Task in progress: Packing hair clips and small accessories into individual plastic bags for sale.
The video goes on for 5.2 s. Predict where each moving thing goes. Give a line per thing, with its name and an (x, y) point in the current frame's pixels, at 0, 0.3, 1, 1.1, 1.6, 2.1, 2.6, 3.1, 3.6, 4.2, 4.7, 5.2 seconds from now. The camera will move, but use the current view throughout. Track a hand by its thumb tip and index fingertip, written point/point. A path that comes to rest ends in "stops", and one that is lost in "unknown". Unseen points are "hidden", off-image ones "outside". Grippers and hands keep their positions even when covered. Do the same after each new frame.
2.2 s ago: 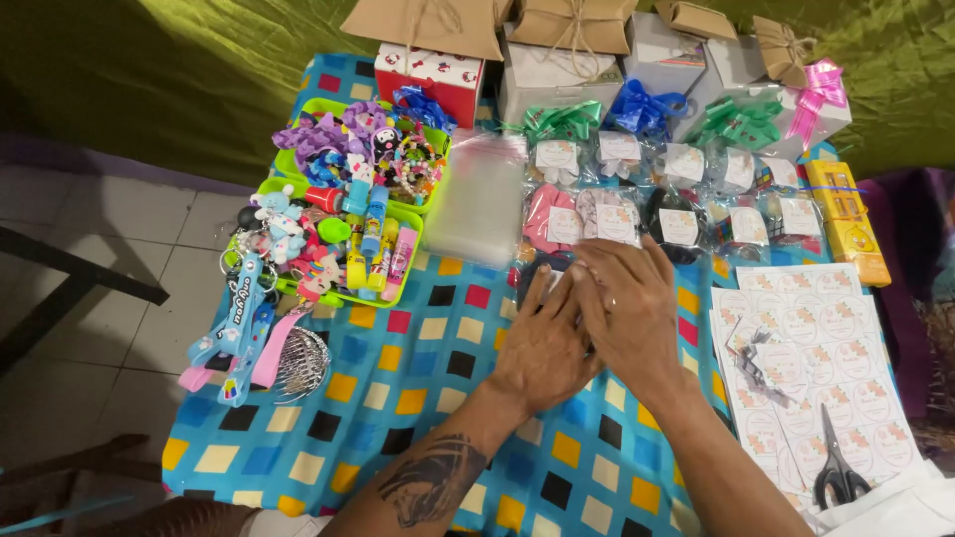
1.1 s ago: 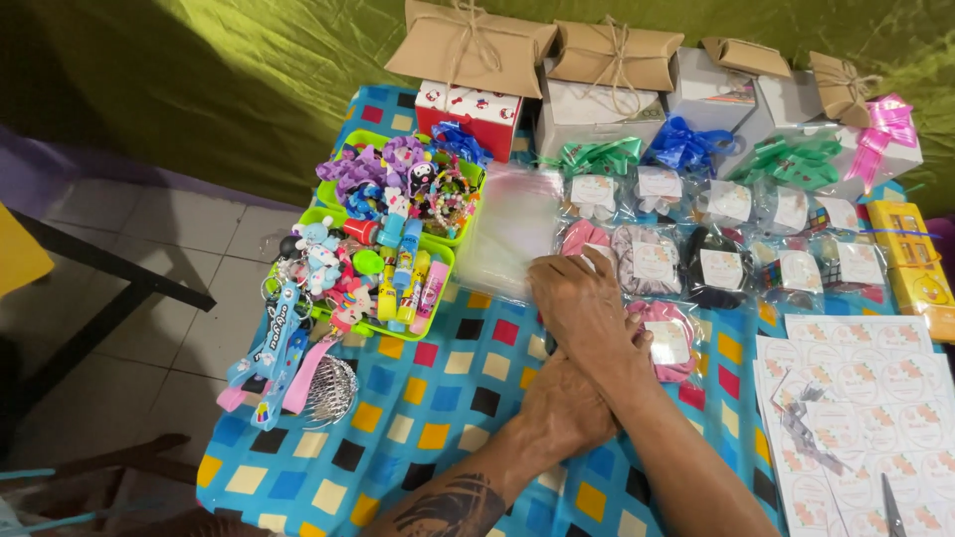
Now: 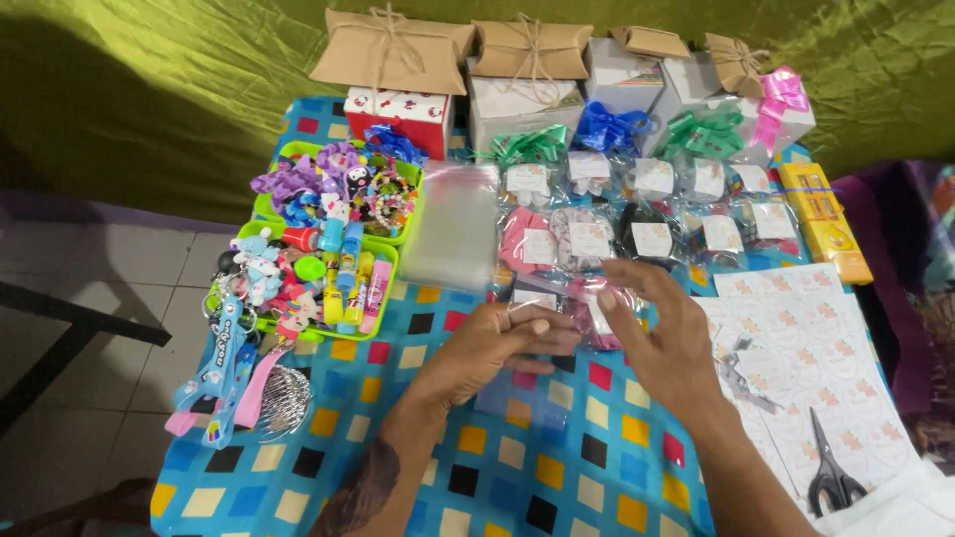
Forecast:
clear plastic bag: (525, 380) (542, 382) (554, 375) (555, 380) (555, 404) (543, 420) (556, 427) (542, 426) (546, 431) (542, 414) (577, 415) (590, 402)
pink glue stick: (375, 295) (375, 295) (375, 295) (375, 295) (375, 295) (375, 295) (375, 295) (375, 295) (374, 300) (473, 255) (607, 351) (592, 363)
left hand: (548, 326)/(572, 320) (557, 343)/(568, 345) (572, 353)/(569, 359) (573, 350)/(570, 356) (575, 350)/(580, 332) (567, 359)/(570, 354) (571, 372)/(567, 377) (568, 370)/(571, 367) (562, 372)/(576, 346) (564, 365)/(571, 368) (573, 356)/(573, 360) (584, 349)/(582, 350)
right hand: (603, 294)/(606, 270) (582, 310)/(578, 310) (591, 331)/(586, 325) (594, 326)/(589, 326) (599, 351)/(589, 366) (585, 365)/(572, 383) (587, 362)/(576, 376) (445, 291)/(441, 274) (374, 263)/(378, 264) (494, 232)/(486, 225) (635, 326)/(614, 327) (621, 347)/(599, 347)

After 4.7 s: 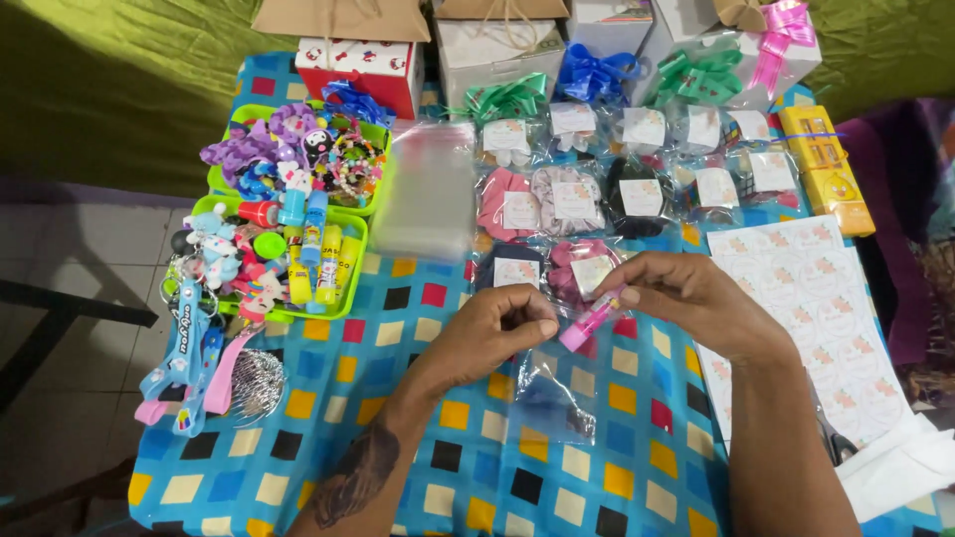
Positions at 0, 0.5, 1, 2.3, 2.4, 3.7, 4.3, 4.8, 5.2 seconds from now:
clear plastic bag: (555, 391) (566, 381) (563, 377) (604, 274) (602, 272) (571, 275) (559, 273) stops
pink glue stick: (591, 319) (575, 333) (557, 360) (571, 295) (568, 291) (535, 288) (513, 277) (513, 269) (507, 266)
left hand: (555, 327)/(555, 331) (566, 318)/(564, 320) (563, 318)/(562, 318) (559, 315)/(557, 278) (558, 311)/(551, 271) (559, 320)/(493, 231) (557, 315)/(462, 209) (541, 301)/(470, 213) (531, 305)/(468, 215)
right hand: (620, 293)/(598, 294) (604, 316)/(581, 317) (589, 335)/(574, 340) (650, 296)/(641, 292) (647, 295)/(634, 290) (602, 296)/(591, 293) (592, 304)/(579, 301) (599, 295)/(586, 286) (596, 296)/(580, 291)

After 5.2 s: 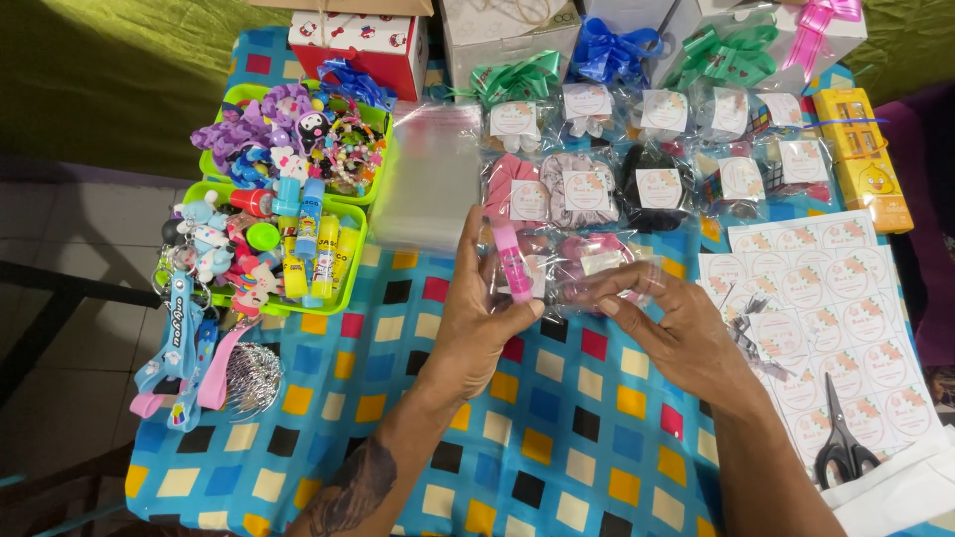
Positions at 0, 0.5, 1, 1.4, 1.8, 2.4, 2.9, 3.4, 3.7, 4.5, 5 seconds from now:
clear plastic bag: (571, 273) (570, 275) (576, 274) (575, 277) (578, 276) (585, 288) (556, 303) (551, 308) (541, 305) (540, 300) (557, 288)
pink glue stick: (513, 264) (509, 272) (514, 274) (512, 274) (513, 266) (544, 323) (523, 345) (522, 344) (519, 346) (516, 339) (523, 329)
black beaded bracelet: hidden hidden hidden hidden hidden hidden hidden hidden hidden (342, 121) (533, 117)
left hand: (537, 307)/(473, 208) (542, 312)/(481, 204) (541, 316)/(483, 203) (532, 319)/(480, 200) (532, 302)/(467, 200) (553, 325)/(548, 282) (523, 341)/(525, 317) (526, 341)/(528, 321) (524, 342)/(524, 325) (515, 336)/(524, 315) (519, 325)/(529, 295)
right hand: (608, 301)/(590, 294) (607, 300)/(594, 292) (619, 297)/(604, 288) (613, 298)/(598, 292) (620, 294)/(612, 285) (676, 277)/(668, 273) (608, 256)/(592, 259) (463, 158)/(452, 155) (362, 133)/(335, 98) (349, 132)/(346, 125) (560, 103)/(559, 84)

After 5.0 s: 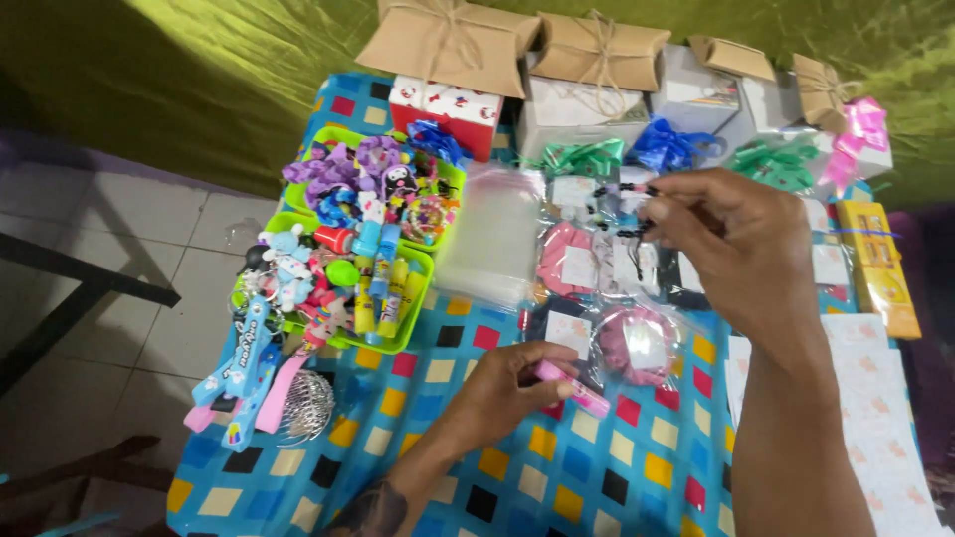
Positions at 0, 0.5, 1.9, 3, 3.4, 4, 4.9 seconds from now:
clear plastic bag: (609, 355) (625, 361) (630, 373) (628, 361) (620, 363) (617, 360) (610, 356)
pink glue stick: (573, 389) (584, 389) (590, 406) (584, 394) (573, 385) (568, 381) (570, 378)
black beaded bracelet: (624, 212) (692, 279) (667, 369) (629, 370) (601, 370) stops
left hand: (572, 386)/(580, 357) (577, 394)/(591, 358) (586, 406)/(601, 372) (582, 395)/(590, 363) (580, 385)/(583, 349) (574, 379)/(574, 358) (577, 385)/(572, 332)
right hand: (652, 206)/(650, 188) (730, 297)/(727, 281) (681, 338)/(660, 341) (677, 365)/(663, 331) (632, 402)/(614, 392) (635, 379)/(601, 364) (627, 357)/(608, 356)

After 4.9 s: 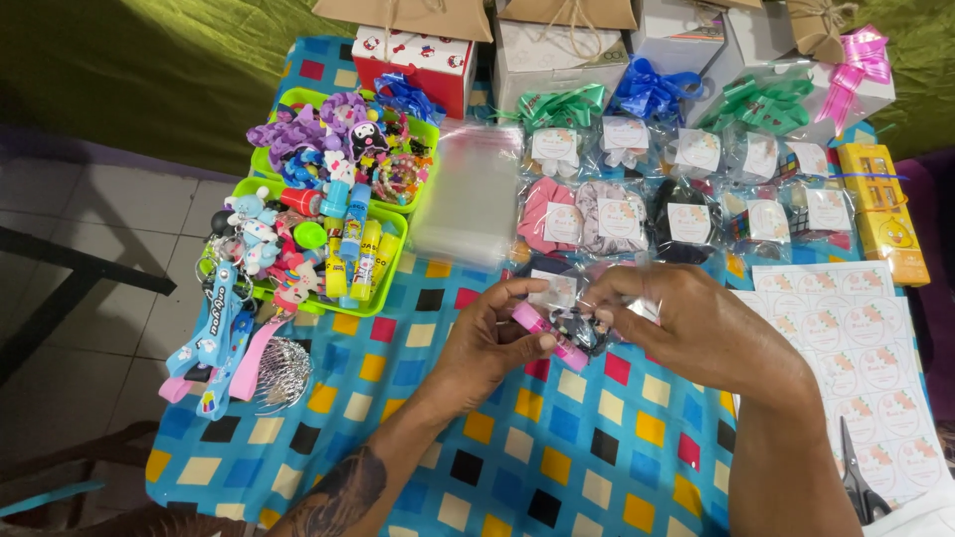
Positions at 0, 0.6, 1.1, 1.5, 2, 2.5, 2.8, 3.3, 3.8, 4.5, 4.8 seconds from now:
clear plastic bag: (589, 310) (586, 300) (598, 326) (610, 326) (608, 328) (607, 329) (609, 334) stops
pink glue stick: (549, 336) (544, 328) (579, 369) (579, 369) (581, 375) (579, 375) (581, 381) stops
black beaded bracelet: (576, 324) (564, 312) (588, 347) (594, 351) (596, 353) (594, 354) (599, 357) stops
floral label card: hidden hidden hidden (783, 353) (798, 360) (845, 345) (757, 271) (712, 216) (724, 193) (699, 234) (691, 251)
left hand: (555, 342)/(551, 288) (547, 335)/(543, 286) (568, 370)/(571, 334) (572, 376)/(589, 328) (574, 378)/(585, 327) (574, 376)/(586, 331) (575, 382)/(594, 335) stops
right hand: (605, 308)/(587, 310) (658, 268)/(654, 264) (645, 280)/(631, 278) (746, 239)/(737, 235) (790, 369)/(809, 339) (865, 333)/(868, 325) (773, 257)/(788, 248) (726, 214)/(735, 216) (761, 190)/(739, 191) (707, 226)/(719, 203) (701, 234)/(692, 226)

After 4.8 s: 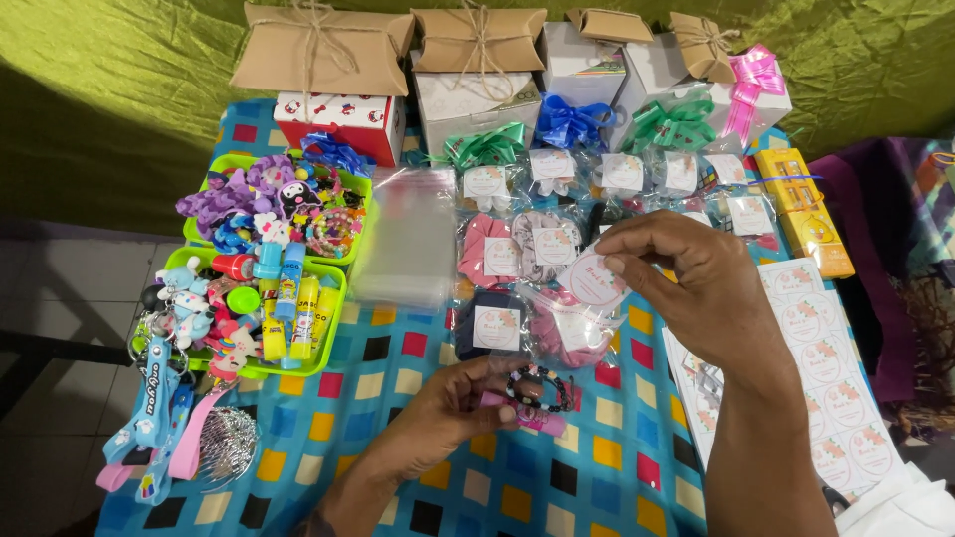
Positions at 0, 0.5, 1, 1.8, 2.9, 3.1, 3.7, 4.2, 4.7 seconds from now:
clear plastic bag: (548, 365) (545, 365) (537, 370) (536, 344) (504, 338) (503, 337) (500, 351) (516, 375) (502, 357)
pink glue stick: (524, 415) (524, 415) (523, 418) (522, 398) (498, 375) (496, 373) (490, 371) (517, 402) (506, 385)
floral label card: (595, 279) (559, 354) (530, 384) (525, 376) (505, 369) (504, 368) (505, 366) (521, 378) (503, 357)
left hand: (518, 413)/(533, 363) (514, 412)/(528, 361) (519, 410)/(534, 377) (505, 382)/(513, 355) (462, 351)/(436, 329) (462, 356)/(439, 342) (468, 358)/(468, 332) (492, 375)/(490, 352) (489, 362)/(488, 345)
right hand: (608, 260)/(599, 253) (565, 346)/(538, 339) (536, 374)/(511, 365) (541, 339)/(537, 345) (545, 357)/(544, 342) (539, 360)/(531, 344) (540, 358)/(536, 339) (554, 354)/(557, 347) (526, 367)/(542, 370)

